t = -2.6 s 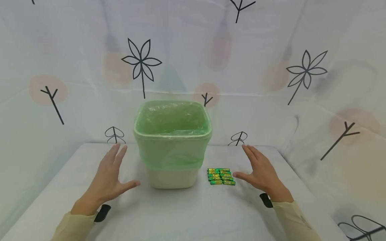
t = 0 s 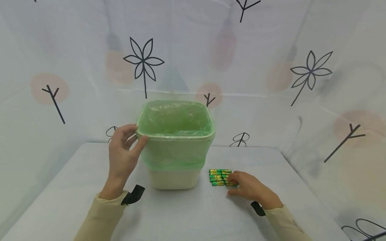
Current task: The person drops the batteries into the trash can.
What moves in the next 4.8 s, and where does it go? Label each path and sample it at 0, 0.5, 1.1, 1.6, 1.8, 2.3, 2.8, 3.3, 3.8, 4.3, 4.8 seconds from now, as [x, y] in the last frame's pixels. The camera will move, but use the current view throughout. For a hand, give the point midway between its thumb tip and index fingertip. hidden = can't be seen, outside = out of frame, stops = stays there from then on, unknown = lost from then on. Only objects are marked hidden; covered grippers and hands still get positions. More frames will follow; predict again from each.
green and gold battery: [231, 184] [231, 184] [228, 186] [227, 186] [228, 186] [237, 155] [221, 121] [197, 116] [184, 124] [181, 125] hidden
right hand: [234, 190] [234, 189] [232, 190] [232, 190] [233, 189] [242, 159] [227, 125] [203, 120] [190, 127] [186, 128] [185, 128]

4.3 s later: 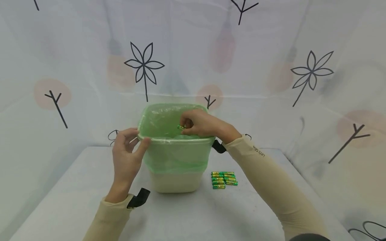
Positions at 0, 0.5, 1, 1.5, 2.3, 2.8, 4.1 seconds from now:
right hand: [187, 131] [186, 130] [199, 123] [227, 131] [225, 177] [222, 189] [220, 195]

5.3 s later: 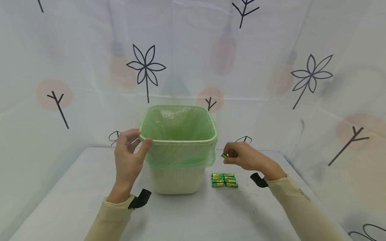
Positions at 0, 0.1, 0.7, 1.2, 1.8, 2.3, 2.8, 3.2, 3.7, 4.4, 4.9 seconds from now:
green and gold battery: [225, 156] [226, 148] [213, 119] [191, 119] [181, 131] hidden hidden hidden hidden hidden hidden
right hand: [229, 160] [230, 153] [219, 123] [196, 123] [186, 135] [184, 134] [194, 127] [211, 127] [228, 139] [222, 171] [220, 184]

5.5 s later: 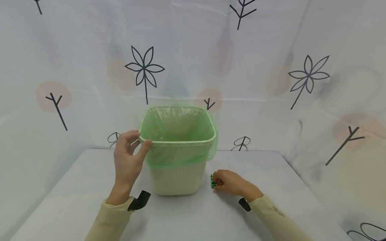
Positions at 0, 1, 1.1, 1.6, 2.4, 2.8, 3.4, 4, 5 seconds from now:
green and gold battery: [217, 185] [214, 187] [214, 188] [214, 189] [226, 151] [224, 125] [191, 121] [181, 129] hidden
right hand: [221, 188] [220, 192] [219, 193] [218, 192] [231, 154] [230, 127] [196, 124] [186, 131] [186, 128]

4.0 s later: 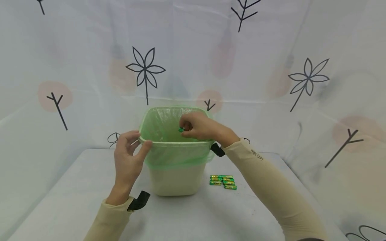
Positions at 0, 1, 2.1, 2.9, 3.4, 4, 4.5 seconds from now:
right hand: [186, 132] [186, 129] [227, 142] [229, 174] [233, 185] stops

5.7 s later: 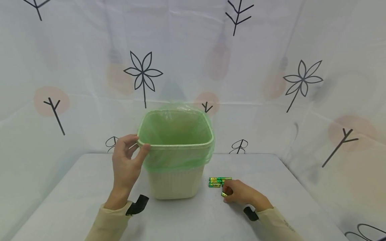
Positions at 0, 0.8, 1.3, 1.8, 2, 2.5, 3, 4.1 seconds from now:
green and gold battery: [225, 195] [225, 178] [223, 137] [202, 125] [194, 127] [184, 130] [180, 131] hidden
right hand: [229, 199] [229, 181] [228, 142] [207, 129] [198, 130] [189, 133] [185, 135] [215, 131]

